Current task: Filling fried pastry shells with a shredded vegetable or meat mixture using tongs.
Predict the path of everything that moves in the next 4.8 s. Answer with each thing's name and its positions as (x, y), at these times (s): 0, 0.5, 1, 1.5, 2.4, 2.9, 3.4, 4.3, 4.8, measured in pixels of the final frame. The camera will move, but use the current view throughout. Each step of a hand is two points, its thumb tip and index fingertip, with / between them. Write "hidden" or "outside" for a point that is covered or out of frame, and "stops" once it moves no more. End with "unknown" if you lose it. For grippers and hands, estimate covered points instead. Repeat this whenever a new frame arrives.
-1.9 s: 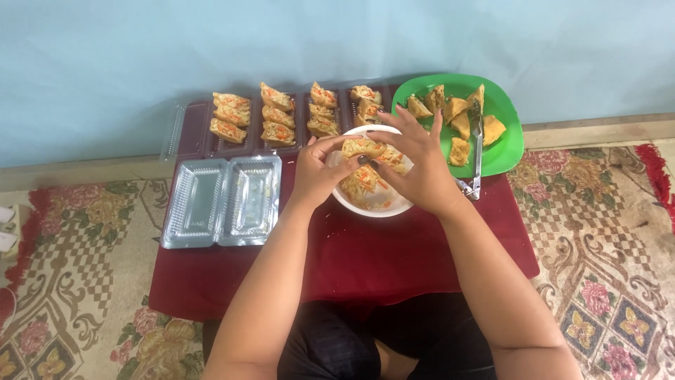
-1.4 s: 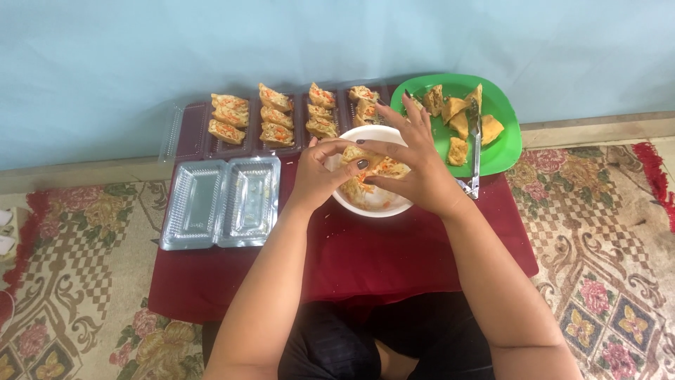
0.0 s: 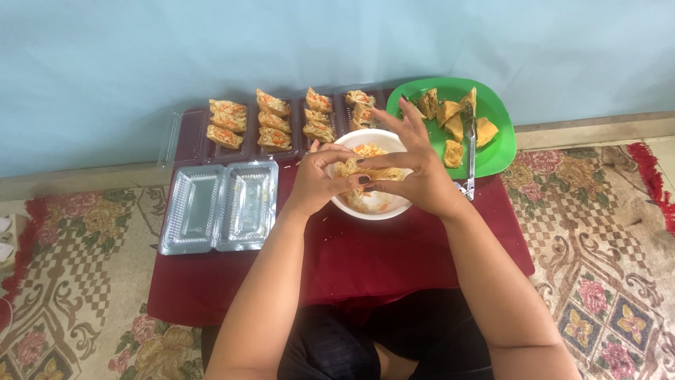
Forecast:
stuffed fried pastry: (355, 169) (355, 168) (355, 168) (354, 169) (353, 165) (353, 156) (289, 157) (249, 180) (248, 179)
left hand: (366, 181)/(359, 162) (367, 180)/(358, 160) (367, 182)/(359, 162) (367, 184)/(356, 161) (364, 176)/(356, 159) (364, 168)/(355, 146) (291, 174)/(284, 138) (246, 190)/(240, 172) (245, 196)/(232, 166)
right hand: (367, 185)/(362, 165) (372, 186)/(365, 160) (370, 183)/(361, 163) (369, 186)/(361, 163) (369, 176)/(364, 162) (373, 167)/(370, 156) (310, 175)/(304, 164) (266, 190)/(263, 184) (272, 182)/(262, 155)

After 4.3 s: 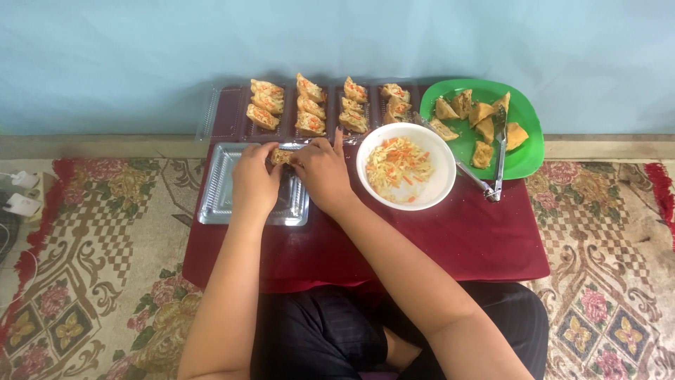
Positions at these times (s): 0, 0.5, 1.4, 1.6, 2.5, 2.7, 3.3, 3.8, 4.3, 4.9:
stuffed fried pastry: (283, 156) (283, 156) (286, 163) (283, 165) (341, 146) (377, 150) (392, 151) (397, 149) (362, 145) (276, 158)
left hand: (279, 166)/(275, 147) (278, 171)/(268, 140) (288, 176)/(273, 161) (291, 180)/(274, 166) (335, 158)/(336, 139) (372, 162)/(368, 139) (386, 167)/(380, 142) (395, 166)/(388, 141) (367, 160)/(357, 131) (273, 171)/(271, 151)
right hand: (297, 168)/(295, 162) (310, 159)/(303, 131) (304, 171)/(298, 161) (298, 178)/(291, 163) (360, 168)/(348, 148) (380, 173)/(383, 125) (390, 169)/(388, 140) (403, 169)/(394, 148) (373, 160)/(364, 145) (291, 174)/(283, 158)

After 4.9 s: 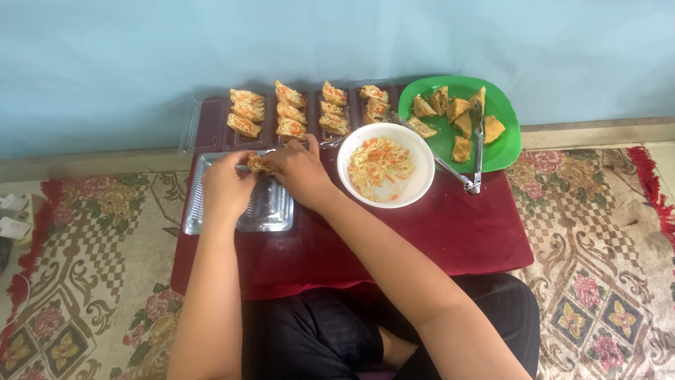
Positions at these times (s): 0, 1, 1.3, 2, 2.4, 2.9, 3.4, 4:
metal tongs: (478, 148) (478, 148) (478, 148) (478, 148) (478, 148) (478, 148) (478, 148) (470, 100)
left hand: (257, 176)/(254, 156) (308, 113)/(289, 78) (390, 131)/(383, 100) (348, 81)/(386, 78) (367, 100)/(367, 77) (350, 113)/(370, 77) (329, 166)/(306, 130) (338, 166)/(323, 134)
right hand: (276, 178)/(266, 162) (366, 114)/(356, 105) (480, 91)/(436, 65) (376, 139)/(365, 88) (439, 95)/(454, 32) (382, 140)/(371, 96) (456, 188)/(475, 157) (504, 92)/(522, 65)

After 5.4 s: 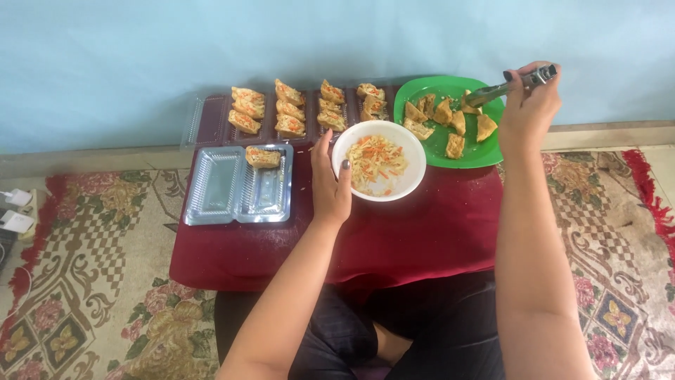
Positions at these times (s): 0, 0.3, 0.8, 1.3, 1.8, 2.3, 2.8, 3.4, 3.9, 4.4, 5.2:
triangular fried pastry shell: (469, 102) (422, 101) (340, 149) (341, 150) (335, 147) (337, 146) (341, 147) stops
metal tongs: (508, 87) (502, 88) (436, 124) (507, 117) (474, 107) (490, 96) (399, 154) (408, 162) (407, 163) (405, 166) (403, 167)
right hand: (511, 75)/(523, 72) (534, 67)/(542, 70) (471, 98)/(467, 100) (507, 109)/(518, 108) (475, 111)/(479, 98) (497, 92)/(504, 84) (393, 156)/(405, 149) (393, 158)/(415, 151) (390, 162)/(413, 155) (388, 165)/(412, 157) (392, 164)/(423, 141)

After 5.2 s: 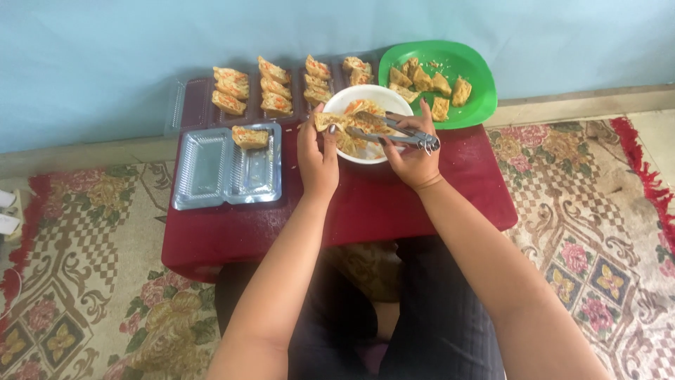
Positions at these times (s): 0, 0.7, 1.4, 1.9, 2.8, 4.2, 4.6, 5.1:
triangular fried pastry shell: (330, 122) (330, 121) (328, 123) (326, 121) (325, 116) (322, 90) (325, 88) (331, 91)
metal tongs: (392, 132) (399, 133) (401, 130) (399, 130) (426, 106) (395, 91) (385, 99) (410, 85)
left hand: (334, 127)/(322, 105) (333, 126)/(321, 103) (329, 127)/(318, 105) (327, 124)/(316, 104) (327, 122)/(312, 103) (324, 97)/(316, 80) (325, 91)/(316, 73) (336, 100)/(317, 76)
right hand: (382, 136)/(412, 110) (382, 134)/(409, 115) (382, 135)/(409, 116) (384, 132)/(411, 114) (403, 110)/(430, 98) (373, 107)/(383, 90) (363, 120)/(370, 104) (388, 107)/(391, 88)

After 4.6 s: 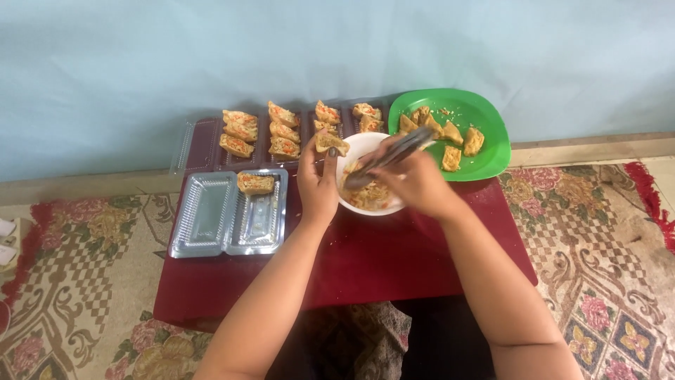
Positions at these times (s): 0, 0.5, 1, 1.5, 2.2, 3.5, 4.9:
triangular fried pastry shell: (331, 144) (336, 146) (338, 143) (331, 140) (334, 142) (341, 145) (345, 148)
metal tongs: (390, 157) (416, 144) (446, 130) (423, 137) stops
left hand: (331, 147)/(322, 128) (341, 154)/(324, 131) (343, 156)/(328, 134) (336, 150)/(324, 129) (340, 148)/(330, 129) (346, 154)/(333, 139) (351, 159)/(338, 140)
right hand: (369, 177)/(376, 162) (394, 164)/(396, 146) (420, 147)/(425, 129) (395, 148)/(408, 131) (401, 145)/(411, 136) (404, 141)/(418, 134) (404, 141)/(416, 134)

